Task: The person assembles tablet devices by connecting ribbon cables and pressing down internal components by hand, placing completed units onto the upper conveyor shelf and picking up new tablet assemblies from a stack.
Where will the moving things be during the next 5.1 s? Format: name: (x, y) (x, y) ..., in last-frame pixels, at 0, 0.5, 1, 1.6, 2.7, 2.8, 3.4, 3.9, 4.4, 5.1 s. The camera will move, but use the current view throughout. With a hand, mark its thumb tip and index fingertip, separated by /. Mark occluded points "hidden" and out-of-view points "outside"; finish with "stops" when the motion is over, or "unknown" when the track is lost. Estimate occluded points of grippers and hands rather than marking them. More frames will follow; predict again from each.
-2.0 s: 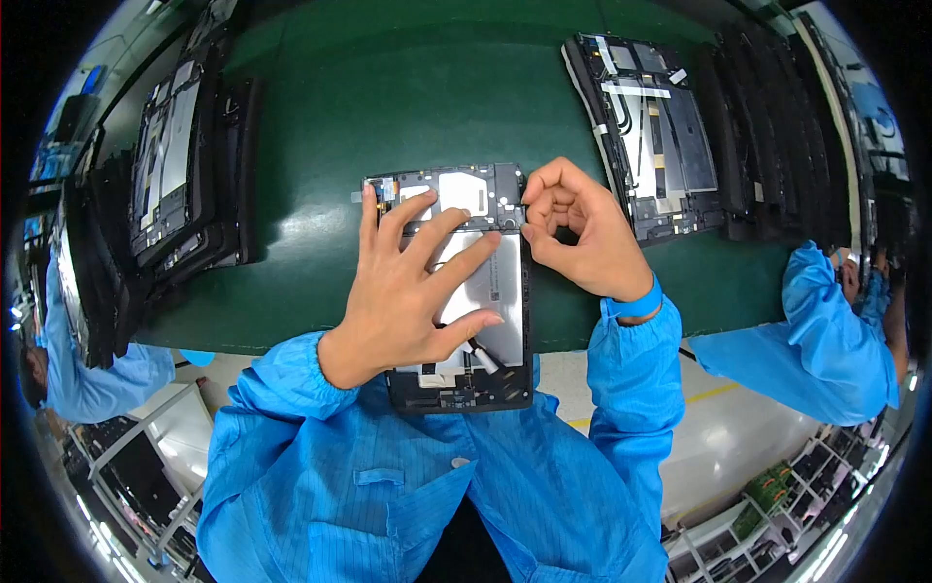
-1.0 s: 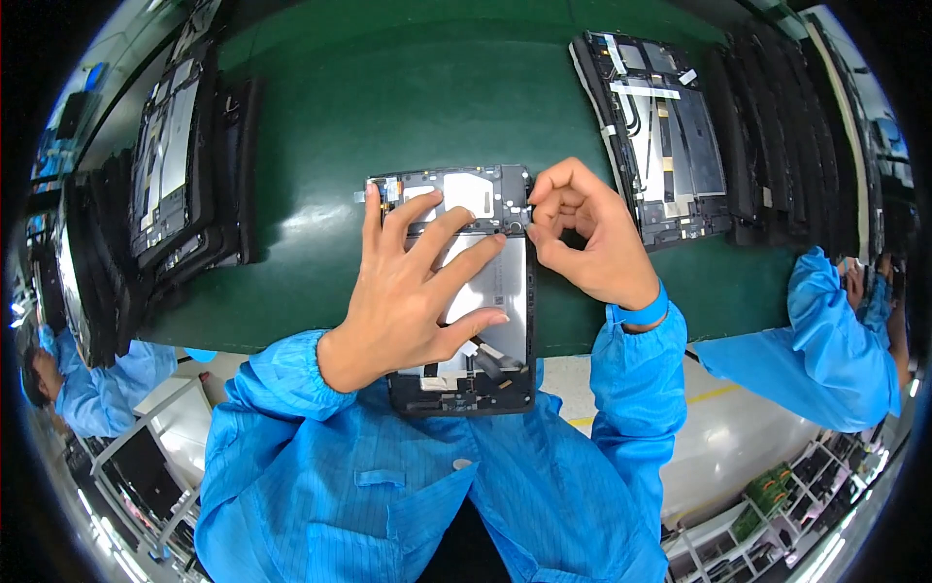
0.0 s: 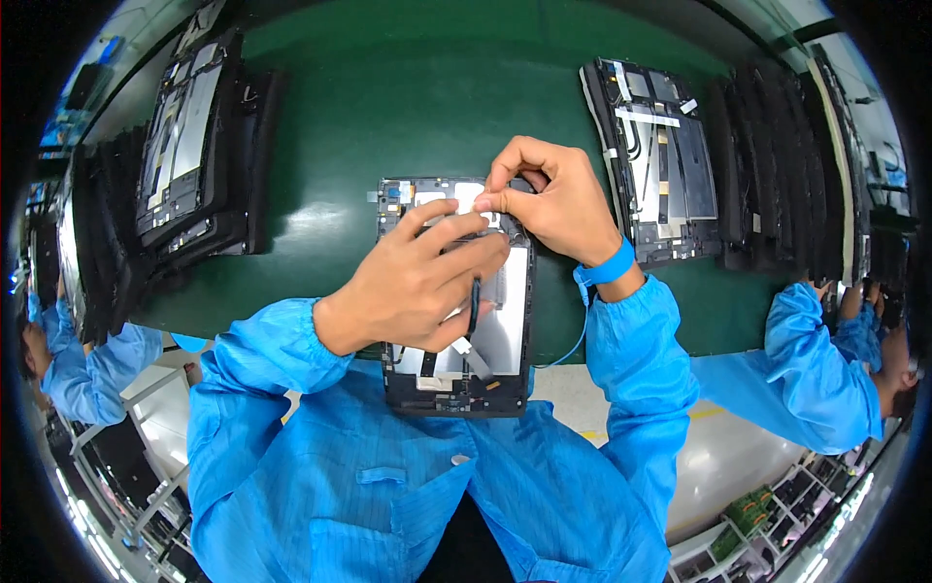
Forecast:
left hand: (471, 305)/(497, 256) (473, 298)/(501, 257) (480, 305)/(503, 254) (378, 349)/(387, 327) (375, 361)/(392, 337) (378, 357)/(392, 336) (381, 354)/(390, 336) (384, 305)/(393, 284) (390, 309)/(396, 281) (389, 299)/(392, 266)
right hand: (479, 202)/(496, 189) (520, 242)/(496, 169) (522, 246)/(492, 174) (420, 316)/(408, 309) (431, 301)/(413, 302) (435, 300)/(413, 303) (411, 297)/(405, 283) (425, 267)/(419, 252) (436, 262)/(420, 251) (419, 250)/(406, 235)

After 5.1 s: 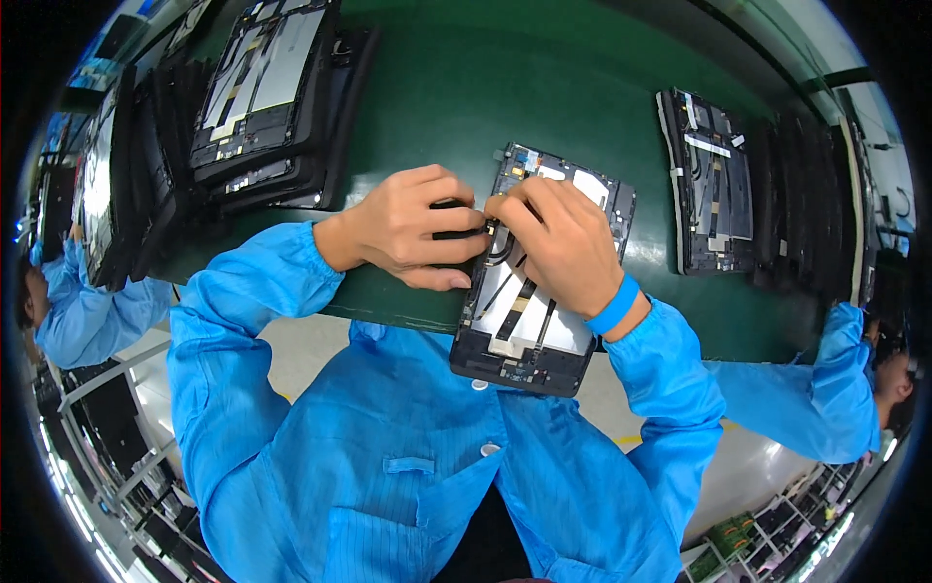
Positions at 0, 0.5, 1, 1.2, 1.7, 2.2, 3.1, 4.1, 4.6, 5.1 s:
open tablet assembly with ribbon cables: (543, 271) (542, 269) (542, 263) (544, 262) (548, 269) (551, 283) (558, 286) outside stops
open tablet assembly with white tape: (711, 182) (711, 182) (711, 182) (711, 182) (711, 182) (711, 182) (711, 182) (686, 181) (511, 223) (516, 245)
left hand: (467, 274)/(475, 241) (485, 247)/(488, 211) (478, 263)/(487, 225) (484, 252)/(491, 217) (474, 257)/(497, 222) (486, 250)/(493, 217) (493, 397)/(519, 358) (652, 93)/(613, 64) (502, 134)/(492, 106) (469, 195)/(511, 126)
right hand: (508, 230)/(502, 212) (518, 191)/(517, 181) (533, 175)/(529, 174) (534, 179)/(530, 176) (546, 183)/(543, 184) (536, 194)/(535, 198) (534, 196)/(525, 177) (609, 270)/(666, 233) (508, 268)/(511, 247) (532, 206)/(529, 177)

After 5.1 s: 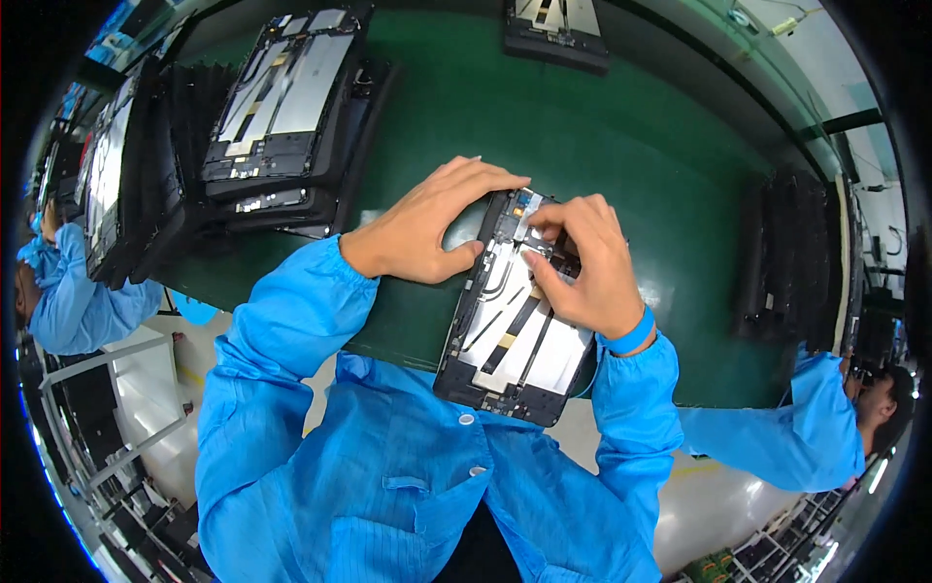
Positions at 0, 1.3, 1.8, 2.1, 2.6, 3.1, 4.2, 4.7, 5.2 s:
open tablet assembly with white tape: (521, 306) (630, 156) (610, 45) stops
open tablet assembly with ribbon cables: (284, 95) (284, 95) (284, 95) (282, 98) (501, 239) (522, 323) (516, 315) (514, 315) (521, 313)
left hand: (475, 245)/(522, 182) (601, 239)/(649, 215) (442, 148)/(463, 85) (303, 167)/(240, 132) (429, 254)/(398, 162) (488, 249)/(512, 179) (490, 264)/(515, 208) (484, 280)/(501, 219) (478, 292)/(497, 271)
right hand: (534, 261)/(535, 233) (728, 201)/(729, 191) (549, 166)/(551, 149) (319, 117)/(367, 101) (568, 301)/(576, 244) (592, 281)/(603, 262) (549, 269)/(558, 262) (545, 296)/(552, 288) (547, 294)/(557, 288)

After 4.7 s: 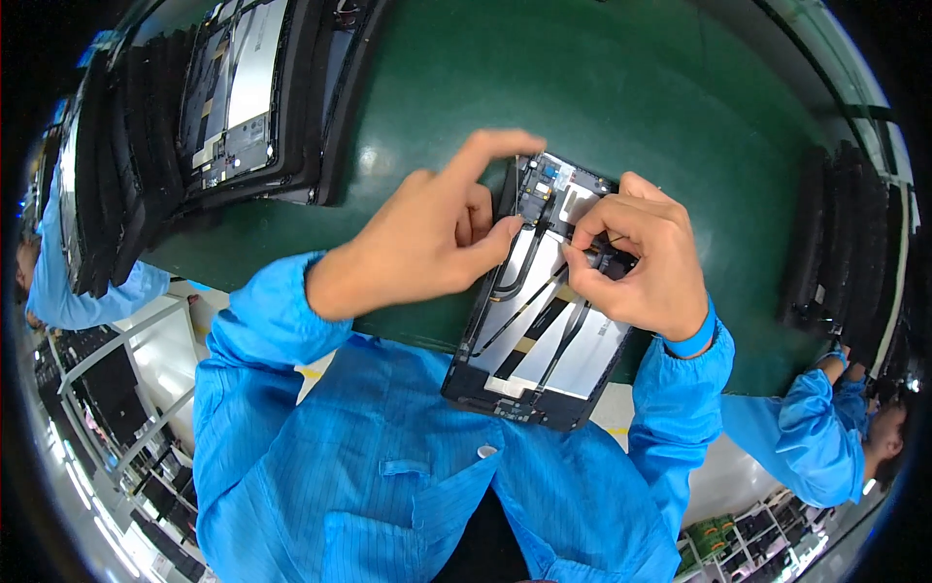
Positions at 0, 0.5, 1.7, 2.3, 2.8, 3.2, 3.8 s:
open tablet assembly with ribbon cables: (542, 294) (552, 296) (570, 314) (581, 310) stops
left hand: (505, 238)/(528, 163) (499, 253)/(522, 229) (573, 328)/(619, 273) (574, 323)/(614, 280) (568, 328)/(609, 285) (577, 306)/(618, 268) (567, 290)/(614, 269)
right hand: (580, 262)/(590, 252) (584, 260)/(596, 253) (637, 281)/(656, 284) (638, 290)/(653, 288) (637, 292)/(650, 288) (633, 241)/(646, 244) (623, 228)/(634, 219)

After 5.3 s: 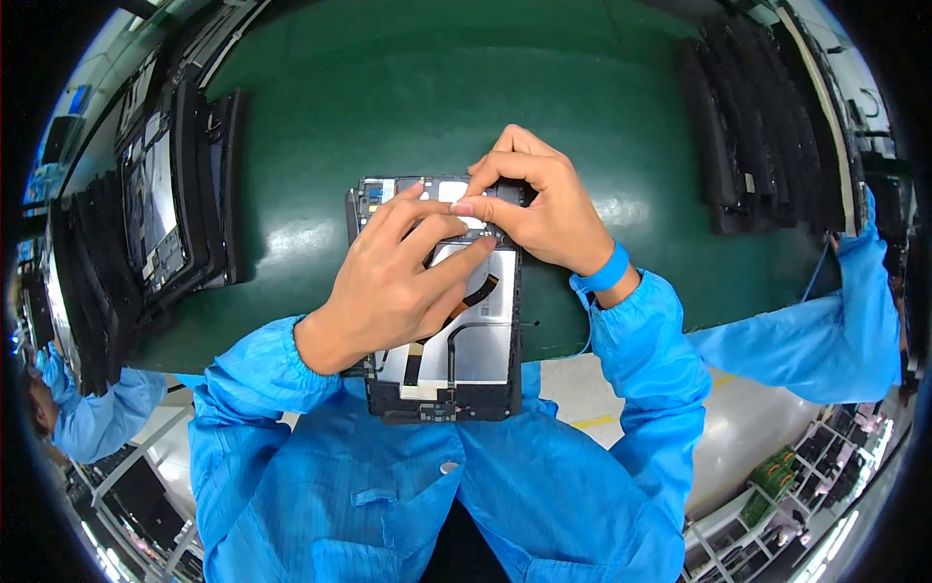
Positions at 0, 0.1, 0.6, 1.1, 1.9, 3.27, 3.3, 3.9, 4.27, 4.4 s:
left hand: (449, 273)/(486, 248) (448, 268)/(486, 245) (448, 265)/(484, 239) (451, 268)/(493, 236) (464, 273)/(495, 239) (383, 280)/(405, 262) (357, 286)/(377, 271) (363, 352)/(371, 336) (363, 360)/(374, 345) (365, 360)/(374, 344)
right hand: (463, 210)/(472, 195) (462, 207)/(471, 193) (504, 239)/(483, 170) (518, 243)/(485, 172) (526, 242)/(494, 157) (539, 221)/(525, 152) (551, 213)/(537, 152) (422, 303)/(397, 301) (420, 318)/(391, 316) (428, 323)/(399, 319)

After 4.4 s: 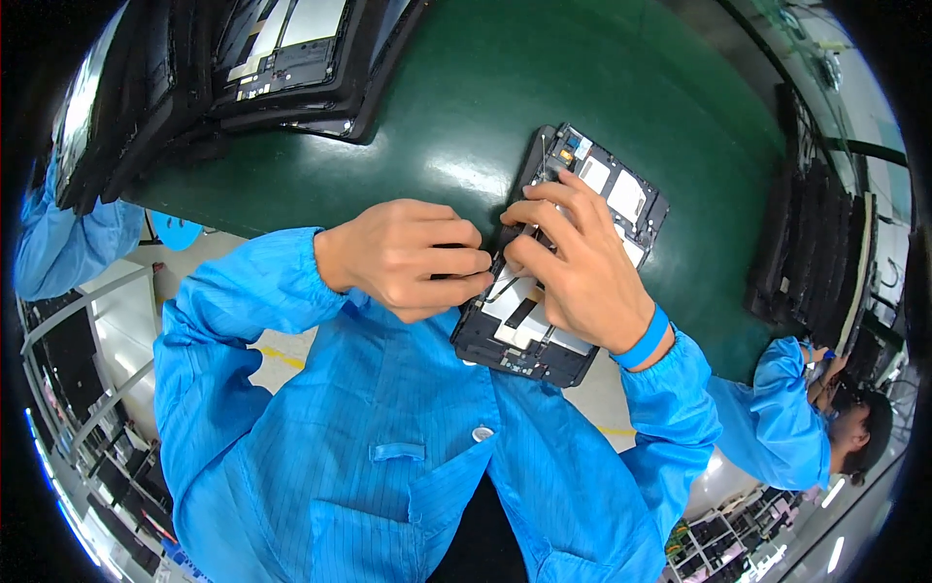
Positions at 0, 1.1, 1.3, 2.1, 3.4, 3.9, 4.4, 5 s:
open tablet assembly with ribbon cables: (562, 258) (572, 259) (573, 258) (577, 263) (607, 204) outside outside outside
open tablet assembly with ribbon cables: (288, 32) (288, 32) (288, 32) (288, 32) (288, 32) (288, 32) (288, 32) outside
left hand: (452, 284)/(479, 272) (475, 247)/(502, 234) (474, 249)/(499, 236) (486, 218)/(513, 207) (497, 287)/(533, 247) outside (302, 61)/(252, 35) (401, 75)/(351, 13)
right hand: (535, 274)/(521, 259) (557, 224)/(549, 214) (559, 223)/(551, 213) (554, 187)/(559, 184) (609, 108)/(650, 53) (680, 120)/(707, 96) (478, 50)/(487, 33) (379, 17)/outside

